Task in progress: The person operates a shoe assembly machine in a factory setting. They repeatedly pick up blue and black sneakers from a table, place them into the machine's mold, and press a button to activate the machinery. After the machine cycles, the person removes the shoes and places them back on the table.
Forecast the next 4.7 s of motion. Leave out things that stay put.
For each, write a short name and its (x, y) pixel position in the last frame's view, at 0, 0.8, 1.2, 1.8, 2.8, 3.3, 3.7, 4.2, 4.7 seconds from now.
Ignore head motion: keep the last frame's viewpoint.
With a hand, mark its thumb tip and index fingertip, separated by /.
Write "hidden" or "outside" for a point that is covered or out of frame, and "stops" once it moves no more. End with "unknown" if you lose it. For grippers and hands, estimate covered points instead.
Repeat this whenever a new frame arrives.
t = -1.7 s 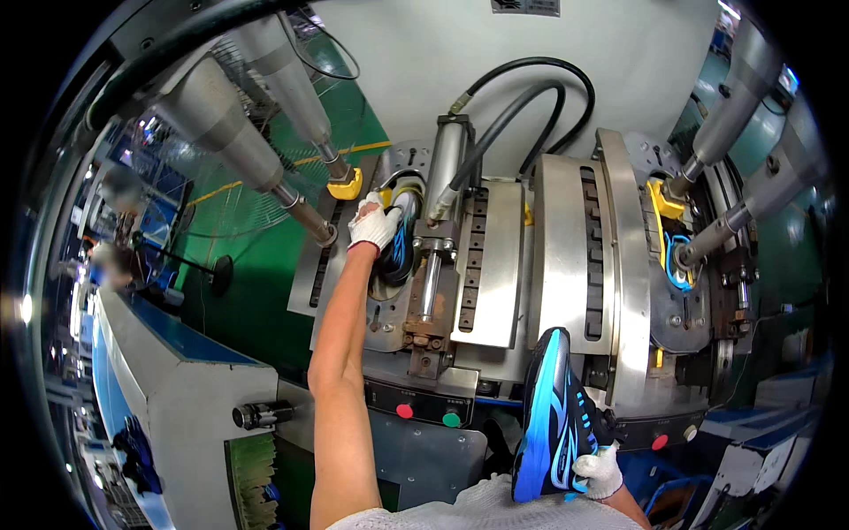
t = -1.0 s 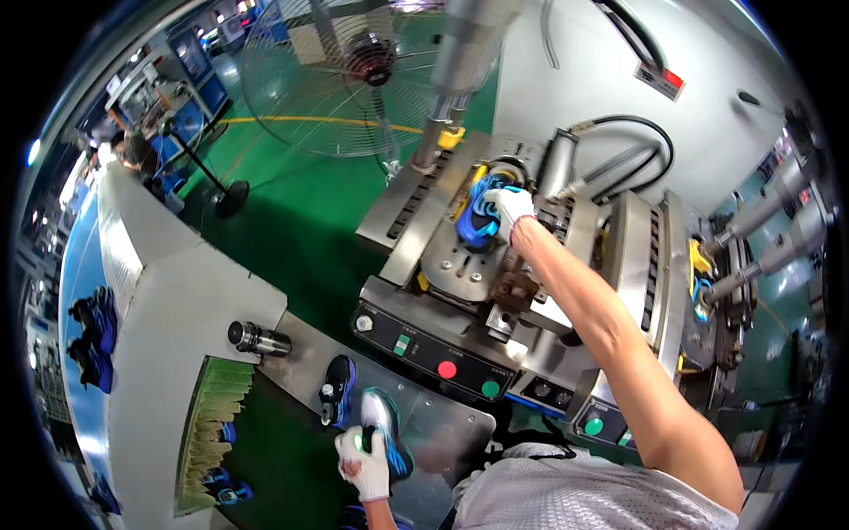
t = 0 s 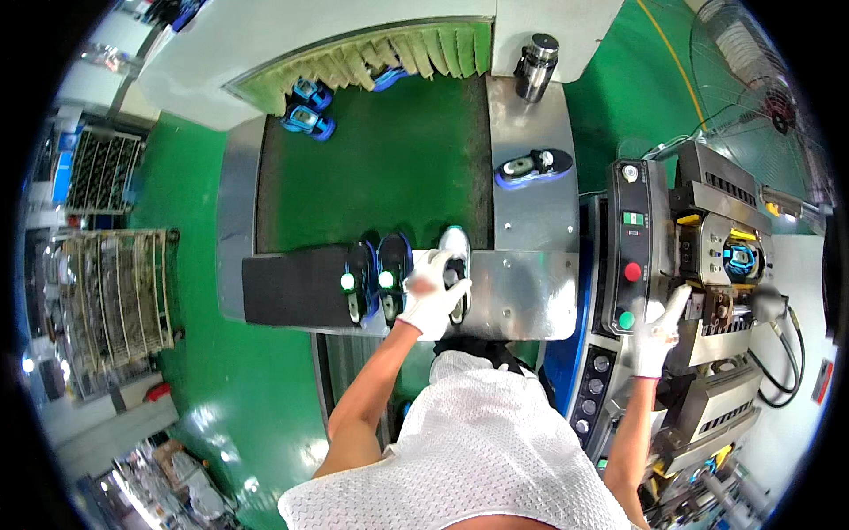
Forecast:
black sneaker with cyan and blue sole: (700, 465) (700, 465) (700, 465) (700, 465) (692, 442) (587, 368) (510, 270) (515, 284) (518, 284)
black sneaker with cyan and blue sole: (308, 123) (315, 136) (380, 185) (628, 368) (591, 512) (684, 442) (688, 442) (699, 464) (699, 464)
left hand: (465, 282)/(448, 252) (303, 117)/(295, 110) (366, 174)/(364, 163) (596, 447)/(621, 446) (692, 444)/(697, 425) (560, 363)/(577, 329) (504, 279)/(483, 248) (512, 303)/(498, 263) (448, 277)/(444, 243)
right hand: (641, 306)/(681, 287) (545, 427)/(572, 424) (486, 333)/(523, 318) (564, 410)/(595, 410) (569, 524)/(568, 519) (686, 431)/(682, 438) (691, 427)/(686, 437) (588, 388)/(620, 386) (524, 406)/(551, 405)

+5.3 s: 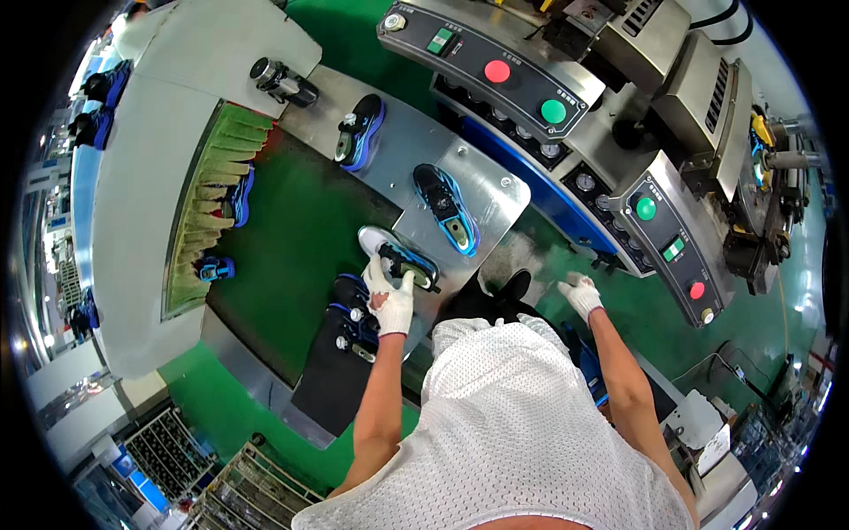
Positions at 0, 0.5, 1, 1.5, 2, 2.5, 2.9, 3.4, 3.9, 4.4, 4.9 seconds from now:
black sneaker with cyan and blue sole: (446, 209) (443, 201) (447, 207) (448, 212) (450, 210) (455, 204) (470, 173) (466, 166) (461, 166) (453, 171) (453, 171)
black sneaker with purple sole and dial: (239, 196) (239, 196) (239, 196) (239, 196) (239, 196) (239, 196) (239, 196) (243, 194) (290, 221) (400, 218) (695, 119)
left hand: (409, 273)/(380, 256) (408, 270)/(390, 249) (408, 263)/(393, 244) (421, 323)/(403, 311) (415, 249)/(395, 237) (428, 258)/(413, 241) (428, 259)/(412, 240) (244, 198)/(227, 191) (295, 223)/(278, 219) (389, 220)/(380, 182) outside
right hand: (560, 286)/(569, 278) (454, 236)/(463, 195) (466, 212)/(453, 196) (464, 218)/(451, 200) (475, 250)/(491, 212) (457, 240)/(483, 202) (482, 202)/(499, 180) (472, 197)/(486, 169) (462, 191)/(486, 180) (453, 222)/(429, 218) (712, 163)/(669, 116)

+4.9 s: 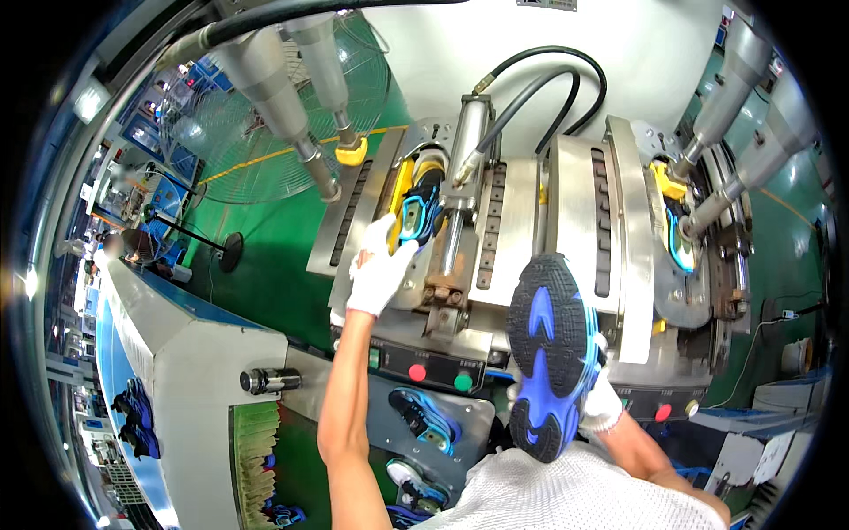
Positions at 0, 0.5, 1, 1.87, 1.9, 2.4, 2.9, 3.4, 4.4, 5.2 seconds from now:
black sneaker with cyan and blue sole: (421, 208) (407, 202) (366, 412) (415, 451) (415, 451) (409, 440) (417, 440) (593, 477) (758, 500) (758, 500)
black sneaker with cyan and blue sole: (424, 420) (424, 420) (424, 420) (424, 420) (424, 420) (421, 418) (459, 425) (616, 491) hidden hidden
black sneaker with purple sole and dial: (552, 358) (571, 344) (399, 222) (402, 217) (402, 217) (402, 217) (402, 217) hidden hidden hidden
left hand: (416, 247)/(394, 218) (404, 199)/(370, 182) (369, 427)/(344, 424) (410, 463)/(406, 450) (410, 462)/(406, 448) (440, 454)/(408, 449) (433, 458)/(415, 451) (563, 502)/(556, 475) (668, 485)/(679, 466) (340, 517)/(326, 528)
right hand: (575, 397)/(538, 346) (588, 388)/(575, 344) (405, 211)/(412, 206) (372, 273)/(376, 224) (385, 300)/(380, 250) (443, 430)/(436, 389) (461, 442)/(483, 426) (606, 517)/(614, 499) (698, 510)/(708, 500) (561, 451)/(570, 432)

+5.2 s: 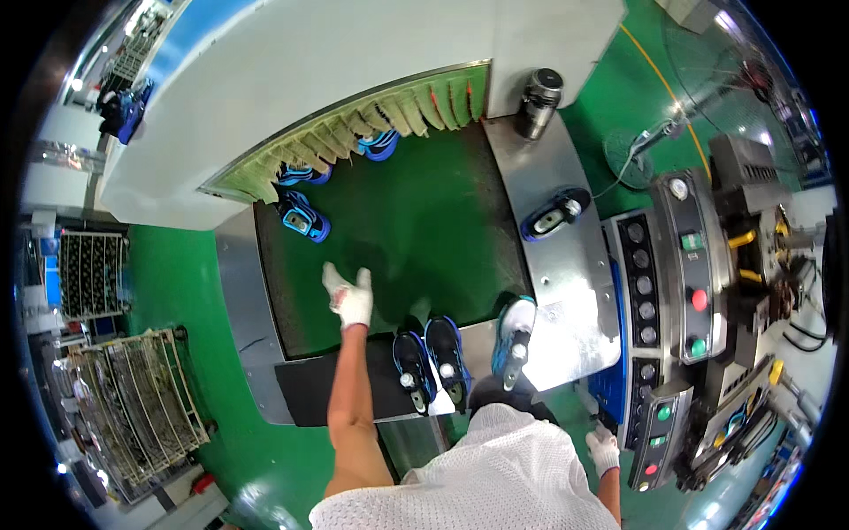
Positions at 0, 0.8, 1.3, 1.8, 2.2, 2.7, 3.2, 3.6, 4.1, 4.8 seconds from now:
black sneaker with cyan and blue sole: (736, 421) (736, 421) (736, 421) (736, 421) (727, 403) (728, 425) (568, 347) (563, 338) (593, 380) (601, 373)
black sneaker with cyan and blue sole: (304, 217) (387, 254) (688, 380) (685, 523) outside (735, 480) (735, 410) (758, 437) stops
left hand: (363, 270)/(328, 261) (380, 257)/(373, 251) (653, 409)/(666, 396) (731, 434)/(747, 410) (731, 407)/(740, 389) (721, 426)/(741, 405) (568, 356)/(561, 324) (563, 354)/(553, 315) (611, 359)/(605, 353) (628, 324)/(608, 338)
right hand: (588, 436)/(597, 430) (564, 381)/(575, 367) (617, 405)/(642, 383) (654, 510)/(650, 500) outside/(641, 520) (717, 469)/(712, 465) (736, 386)/(732, 397) (702, 410)/(722, 411) (603, 428)/(635, 403) (592, 410)/(617, 384)

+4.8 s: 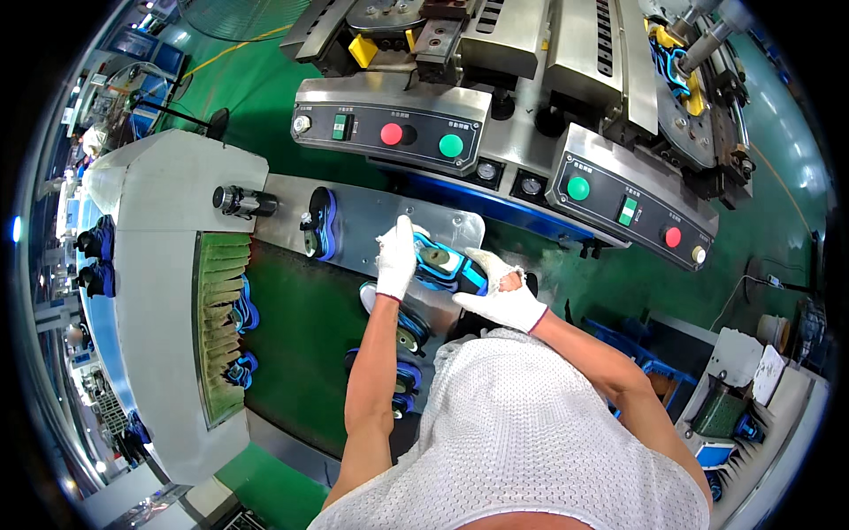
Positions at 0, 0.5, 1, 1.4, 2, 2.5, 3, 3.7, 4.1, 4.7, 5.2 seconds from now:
black sneaker with cyan and blue sole: (442, 266) (436, 243) (435, 240) (436, 234) (459, 233) (474, 229) (437, 232) (431, 236) stops
black sneaker with purple sole and dial: hidden hidden (423, 10) (423, 10) (423, 10) (423, 10) (423, 10) (423, 10) (432, 9) (400, 6) (357, 228)
black sneaker with cyan and blue sole: (244, 307) (244, 307) (244, 307) (244, 307) (244, 307) (263, 302) (318, 315) (459, 201) (604, 147) (564, 128) (434, 24)
left hand: (403, 218)/(423, 237) (432, 222)/(431, 226) (447, 345)/(434, 339) (436, 360)/(426, 355) (286, 328)/(270, 330) (265, 304)/(251, 310) (311, 326)/(301, 327) (380, 140)/(392, 122) (424, 22)/(395, 2) (396, 11)/(361, 3) (362, 242)/(332, 247)
right hand: (460, 301)/(470, 252) (458, 270)/(462, 239) (458, 267)/(464, 238) (461, 265)/(471, 232) (475, 264)/(487, 233) (491, 261)/(508, 251) (455, 252)/(465, 214) (502, 228)/(482, 209) (631, 190)/(612, 152) (586, 155)/(580, 144) (425, 15)/(424, 13)

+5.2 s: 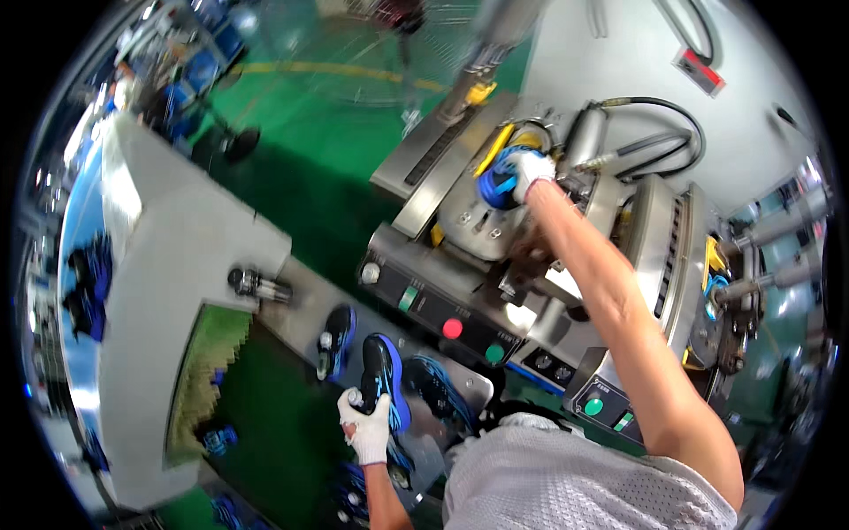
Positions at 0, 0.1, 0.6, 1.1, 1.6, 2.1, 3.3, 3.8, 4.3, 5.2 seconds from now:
black sneaker with cyan and blue sole: (439, 391) (439, 391) (439, 391) (439, 391) (439, 391) (439, 391) (439, 391) (439, 391) (439, 391) (388, 339)
black sneaker with purple sole and dial: (382, 382) (383, 399) (399, 413) (402, 411) (403, 403) (416, 403) (411, 416) stops
black sneaker with cyan and blue sole: (505, 176) (515, 175) (512, 164) (519, 165) (529, 145) (495, 195) hidden hidden hidden hidden
left hand: (385, 398)/(352, 390) (388, 413)/(358, 410) (418, 425)/(389, 428) (424, 426)/(396, 427) (422, 417)/(395, 417) (435, 413)/(399, 410) (399, 416)/(403, 405) (396, 417)/(397, 403) (392, 463)/(385, 450) (396, 479)/(388, 463)
right hand: (503, 167)/(502, 162) (514, 158)/(518, 153) (503, 139)/(506, 137) (505, 154)/(507, 152) (502, 127)/(522, 115) (493, 360)/(481, 319) (549, 496)/(552, 497) (564, 466)/(561, 465) (493, 440)/(507, 418) (389, 353)/(408, 347)

